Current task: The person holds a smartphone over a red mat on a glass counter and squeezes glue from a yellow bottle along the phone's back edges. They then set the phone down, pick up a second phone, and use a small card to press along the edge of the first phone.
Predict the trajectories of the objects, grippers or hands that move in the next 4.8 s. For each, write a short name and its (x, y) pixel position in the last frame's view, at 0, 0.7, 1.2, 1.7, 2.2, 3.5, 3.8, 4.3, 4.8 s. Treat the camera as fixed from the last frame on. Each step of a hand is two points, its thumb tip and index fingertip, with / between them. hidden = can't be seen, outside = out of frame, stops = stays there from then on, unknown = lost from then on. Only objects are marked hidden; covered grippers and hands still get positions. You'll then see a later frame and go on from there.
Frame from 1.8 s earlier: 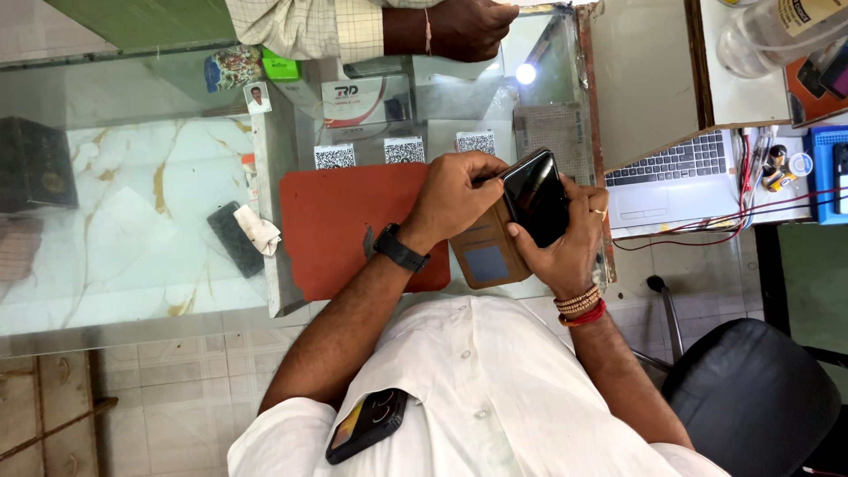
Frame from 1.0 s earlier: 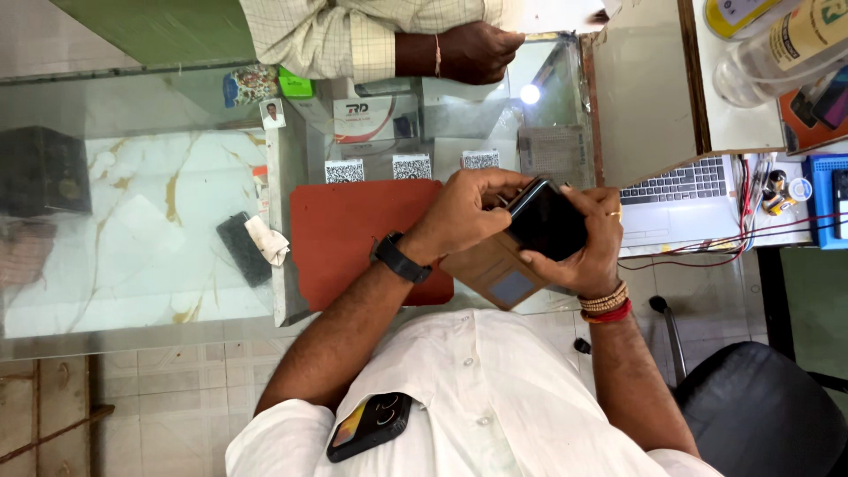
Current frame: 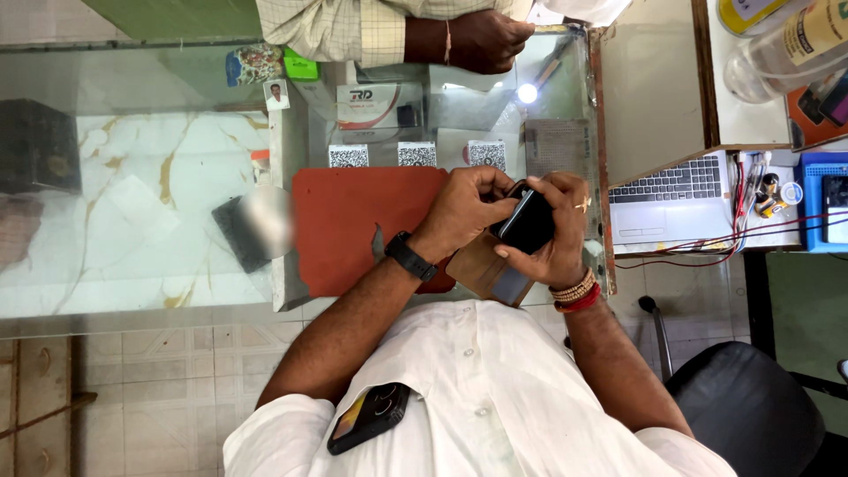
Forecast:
light blue smartphone: (529, 221) (549, 234) (614, 250) (563, 236) (416, 212) (350, 235) (353, 241) (358, 236) (361, 244)
brown flip phone case: (496, 252) (502, 246) (486, 165) (505, 146) stops
left hand: (520, 202)/(516, 195) (506, 224)/(508, 201) (465, 143)/(463, 131) (532, 254)/(534, 245) (391, 240)/(382, 230) (296, 228)/(324, 246) (330, 274)/(358, 222) (335, 245)/(338, 208) (346, 238)/(339, 213)
right hand: (495, 242)/(537, 180) (556, 196)/(561, 196) (700, 193)/(674, 201) (614, 162)/(597, 177) (456, 198)/(458, 167) (394, 223)/(399, 201) (379, 222)/(386, 188) (384, 248)/(393, 226) (376, 258)/(382, 247)

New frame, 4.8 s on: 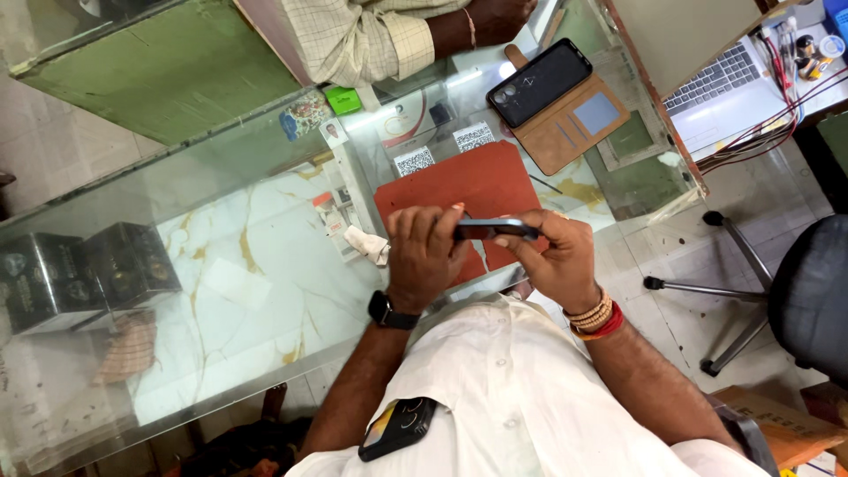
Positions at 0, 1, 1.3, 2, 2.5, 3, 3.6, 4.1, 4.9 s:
light blue smartphone: (482, 231) (480, 235) (516, 205) (655, 181) (688, 164) (670, 169) (672, 175) (669, 177) (678, 175)
thin SIM ejector pin: hidden hidden hidden hidden (705, 144) (689, 148) (727, 138) (736, 135) (696, 154)
left hand: (461, 234)/(459, 208) (513, 255)/(480, 207) (557, 218)/(518, 175) (692, 204)/(650, 157) (716, 191)/(674, 143) (680, 194)/(657, 150) (685, 202)/(675, 147) (680, 205)/(669, 148) (678, 209)/(671, 130)
right hand: (501, 238)/(504, 226) (559, 238)/(568, 211) (725, 141)/(715, 131) (705, 168)/(701, 164) (726, 145)/(720, 131) (707, 147)/(710, 131) (738, 152)/(752, 118) (740, 148)/(762, 112) (700, 151)/(708, 136)

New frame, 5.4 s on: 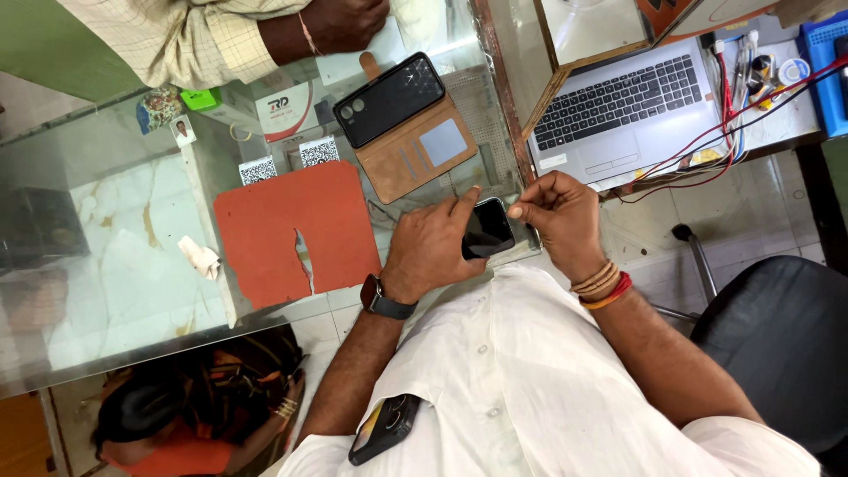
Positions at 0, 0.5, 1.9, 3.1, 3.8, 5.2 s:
light blue smartphone: (482, 229) (341, 241) (210, 280) (309, 271) (334, 261) (336, 250)
torn red mat: (297, 235) (297, 235) (334, 239) stops
thin SIM ejector pin: (507, 205) hidden hidden (335, 243) (362, 230) (365, 220)
left hand: (479, 263)/(473, 187) (361, 265)/(317, 215) (224, 287)/(222, 253) (314, 301)/(293, 235) (335, 289)/(323, 227) (339, 277)/(327, 217)
right hand: (512, 206)/(525, 197) (575, 166)/(579, 178) (407, 236)/(414, 233) (340, 244)/(341, 233) (366, 237)/(361, 229) (370, 221)/(370, 220)

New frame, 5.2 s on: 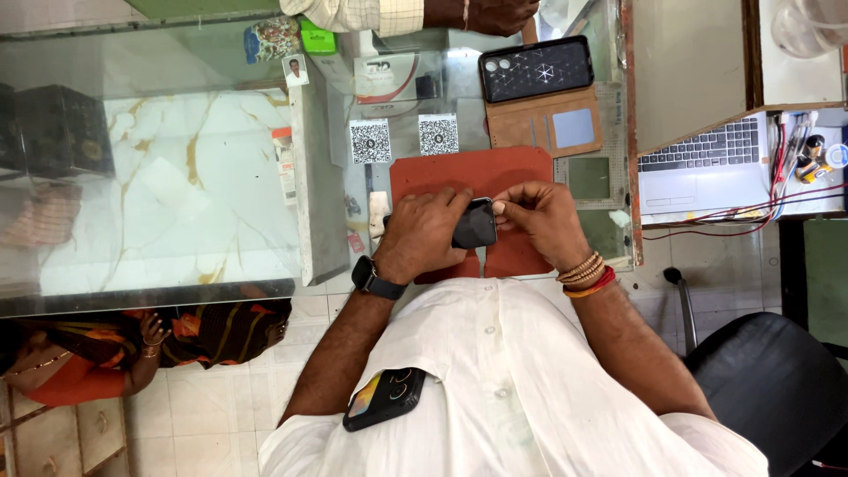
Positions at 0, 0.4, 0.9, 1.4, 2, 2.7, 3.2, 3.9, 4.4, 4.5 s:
light blue smartphone: (464, 224) (466, 225) (467, 226) (460, 225) (459, 205) (462, 205) (403, 217) (317, 262) (322, 276) (316, 277)
torn red mat: (473, 213) (473, 213) (473, 213) (473, 213) (473, 213) (473, 213) (473, 213) (464, 213) (440, 202) (440, 203)
small SIM card tray: hidden (498, 208) (498, 210) (530, 159) (535, 77) (535, 77) hidden hidden hidden hidden
left hand: (458, 250)/(467, 190) (458, 251)/(468, 193) (458, 250)/(468, 192) (455, 250)/(458, 190) (472, 226)/(445, 175) (393, 170)/(453, 148) (349, 178)/(417, 163) (277, 218)/(345, 216) (291, 235)/(350, 229) (276, 238)/(339, 232)
right hand: (500, 204)/(496, 202) (505, 204)/(495, 201) (506, 205)/(495, 202) (529, 158)/(529, 157) (519, 110)/(526, 111) (520, 231)/(507, 225) (454, 282)/(465, 250) (485, 288)/(530, 244) (472, 274)/(502, 234) (471, 278)/(498, 241)

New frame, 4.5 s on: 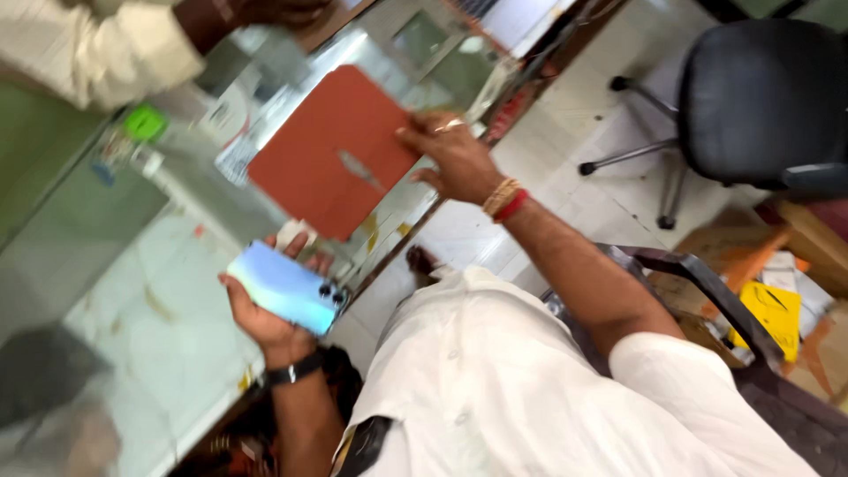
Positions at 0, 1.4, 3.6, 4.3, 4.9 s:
light blue smartphone: (286, 288) (495, 34) (621, 95) (520, 199) (411, 281)
torn red mat: (337, 152) (341, 130) stops
yellow glue bottle: hidden hidden outside (604, 41) (439, 66)
left hand: (220, 278)/(275, 239) outside (636, 98)/(611, 94) (541, 202)/(515, 193) (380, 326)/(355, 267)
right hand: (412, 186)/(400, 135) (623, 156)/(621, 149) outside (599, 56)/(609, 31) (446, 81)/(423, 58)

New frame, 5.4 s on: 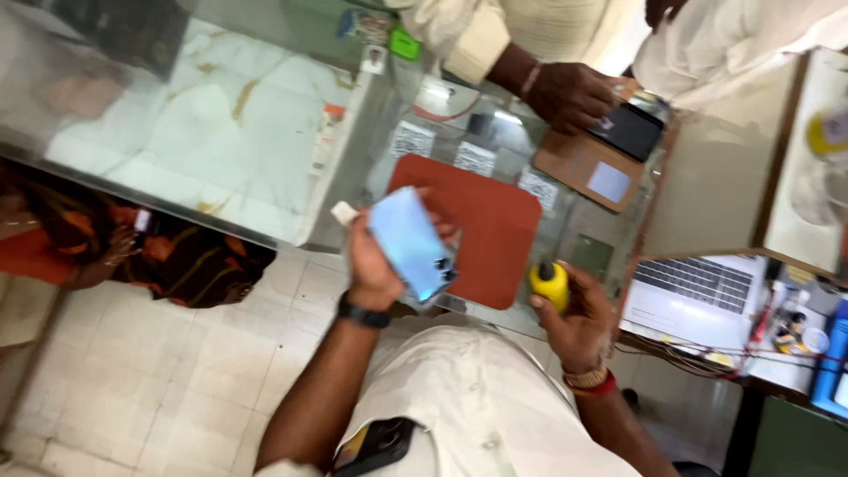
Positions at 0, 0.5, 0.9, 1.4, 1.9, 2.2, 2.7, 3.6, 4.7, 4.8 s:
light blue smartphone: (412, 244) (479, 224) (476, 231) (452, 236) (443, 233) stops
yellow glue bottle: (549, 285) (531, 291) (497, 299) (476, 284) (462, 272) (462, 272) (460, 272) (456, 272) stops
left hand: (363, 206)/(425, 190) (467, 165)/(510, 184) (474, 173)/(513, 199) (449, 179)/(490, 202) (439, 181)/(477, 201) (437, 181)/(476, 200) (436, 180)/(475, 201) stops
right hand: (537, 297)/(563, 267) (521, 290)/(543, 277) (489, 293)/(508, 287) (462, 282)/(491, 273) (448, 267)/(480, 256) (447, 268)/(480, 257) (445, 267)/(476, 255) (443, 267)/(474, 255) (439, 270)/(467, 252) (441, 273)/(468, 252)

